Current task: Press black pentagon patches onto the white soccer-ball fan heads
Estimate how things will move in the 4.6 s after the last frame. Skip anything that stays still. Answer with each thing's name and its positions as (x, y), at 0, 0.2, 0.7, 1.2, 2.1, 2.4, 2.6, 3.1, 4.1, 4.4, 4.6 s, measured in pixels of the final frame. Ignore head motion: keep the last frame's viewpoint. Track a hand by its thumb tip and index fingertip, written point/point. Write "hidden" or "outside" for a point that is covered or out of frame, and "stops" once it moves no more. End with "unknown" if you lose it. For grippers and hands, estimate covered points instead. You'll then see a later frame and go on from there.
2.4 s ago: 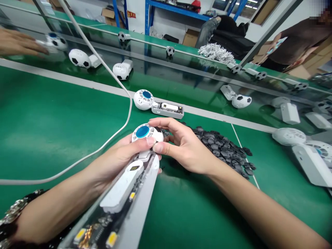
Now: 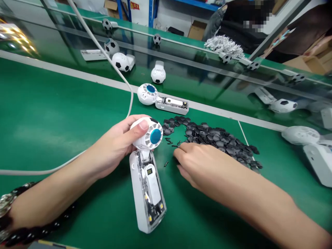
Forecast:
white soccer-ball handheld fan: (147, 173) (148, 177) (155, 187) (156, 186) (162, 175) (164, 164) (156, 163) (234, 88) (260, 74) stops
white soccer-ball handheld fan: (162, 101) (162, 101) (162, 101) (162, 101) (162, 101) (162, 101) (162, 101) (162, 101) (132, 157) (132, 167) (133, 168)
black pentagon patch: hidden hidden (153, 150) hidden hidden (149, 131) (145, 130) hidden hidden hidden hidden
left hand: (158, 119)/(154, 124) (157, 120)/(151, 125) (160, 126)/(157, 129) (166, 139)/(164, 129) (174, 156)/(161, 131) (147, 104)/(144, 108) (140, 102)/(141, 105) (149, 124)/(153, 127) (149, 116)/(145, 121) (150, 117)/(151, 131) (149, 117)/(150, 130)
right hand: (191, 166)/(186, 172) (190, 155)/(186, 164) (150, 156)/(156, 148) (150, 153)/(152, 124) (158, 163)/(142, 129) (152, 126)/(159, 110) (134, 210)/(148, 125) (220, 77)/(217, 79) (177, 114)/(176, 121) (168, 131)/(166, 130) (167, 133)/(166, 135)

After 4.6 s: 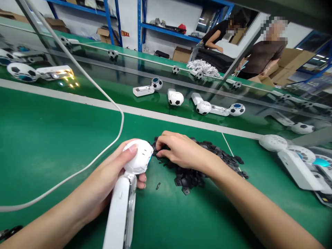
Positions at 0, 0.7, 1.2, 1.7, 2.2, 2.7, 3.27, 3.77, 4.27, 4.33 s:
white soccer-ball handheld fan: (126, 194) (127, 199) (132, 199) (135, 200) (135, 199) (132, 201) (129, 200) (128, 203) (128, 149) (125, 150)
black pentagon patch: hidden (155, 144) (151, 149) (147, 154) (144, 158) (142, 170) (137, 171) (134, 176) hidden hidden
black pentagon patch: hidden hidden hidden hidden hidden hidden hidden (153, 142) (141, 159) (136, 163)
left hand: (142, 143)/(144, 151) (143, 143)/(144, 149) (129, 141)/(144, 146) (150, 156)/(148, 147) (146, 157)/(146, 145) (146, 153)/(139, 138) (139, 142)/(147, 157) (140, 140)/(149, 151) (134, 145)/(128, 114) (137, 149)/(127, 115)
right hand: (160, 153)/(159, 154) (152, 141)/(147, 141) (144, 155)/(134, 155) (143, 155)/(140, 146) (130, 165)/(136, 130) (141, 186)/(131, 136) (168, 133)/(168, 134) (151, 142)/(149, 140) (129, 154)/(147, 130) (119, 159)/(148, 131)

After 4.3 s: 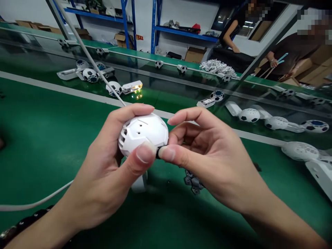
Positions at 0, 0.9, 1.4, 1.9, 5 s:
white soccer-ball handheld fan: (141, 145) (131, 165) (142, 166) (151, 166) (142, 176)
black pentagon patch: (159, 152) (142, 189) hidden hidden hidden
right hand: (148, 147)/(168, 127) (132, 183)/(136, 119) (189, 146)/(185, 139) (198, 138)/(196, 140) (125, 230)/(141, 125)

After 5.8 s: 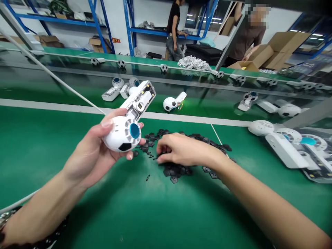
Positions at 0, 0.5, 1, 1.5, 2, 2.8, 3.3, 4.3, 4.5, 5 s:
white soccer-ball handheld fan: (131, 118) (131, 130) (130, 127) (129, 123) (127, 126) (116, 116) (131, 124) (124, 117) (119, 111) (119, 105)
black pentagon patch: hidden (144, 141) (140, 145) (137, 149) (131, 148) (122, 146) hidden hidden hidden hidden
black pentagon patch: hidden hidden hidden hidden hidden hidden (143, 137) (129, 150) (129, 181) (123, 179)
left hand: (122, 119)/(126, 114) (134, 130)/(138, 131) (141, 145)/(139, 134) (141, 146)/(137, 137) (150, 171)/(133, 146) (125, 134)/(122, 114) (142, 157)/(142, 136) (127, 154)/(142, 141) (131, 148)/(134, 136) (127, 136)/(125, 130)
right hand: (159, 155)/(161, 151) (142, 141)/(141, 141) (129, 153)/(145, 143) (125, 152)/(132, 121) (112, 166)/(119, 120) (160, 146)/(160, 149) (148, 134)/(142, 137) (135, 167)/(124, 158) (134, 142)/(134, 129) (122, 183)/(126, 178)

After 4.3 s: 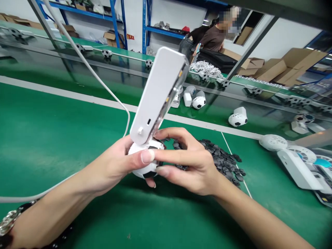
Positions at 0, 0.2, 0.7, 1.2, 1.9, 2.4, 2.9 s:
white soccer-ball handheld fan: (155, 114) (149, 107) (146, 101) (139, 103) (155, 115) (166, 127) (157, 135)
black pentagon patch: (153, 148) (153, 180) (132, 175) (156, 143) hidden hidden hidden
left hand: (159, 152)/(165, 140) (159, 146)/(156, 134) (150, 133)/(145, 127) (148, 129)/(148, 128) (160, 146)/(158, 136) (166, 167)/(161, 141) (169, 156)/(148, 145)
right hand: (162, 166)/(151, 155) (161, 140)/(158, 127) (133, 179)/(137, 175) (151, 147)/(157, 149) (158, 141)/(152, 126) (146, 159)/(143, 136) (143, 159)/(147, 140)

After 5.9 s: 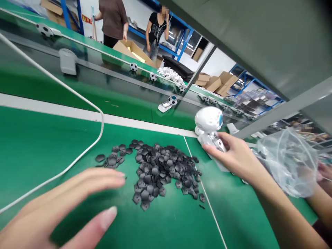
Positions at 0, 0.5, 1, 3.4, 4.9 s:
white soccer-ball handheld fan: (213, 135) (55, 242) (62, 246) hidden (42, 247)
right hand: (201, 147)/(206, 144) (135, 155)/(136, 157) (131, 159)/(135, 160) unknown

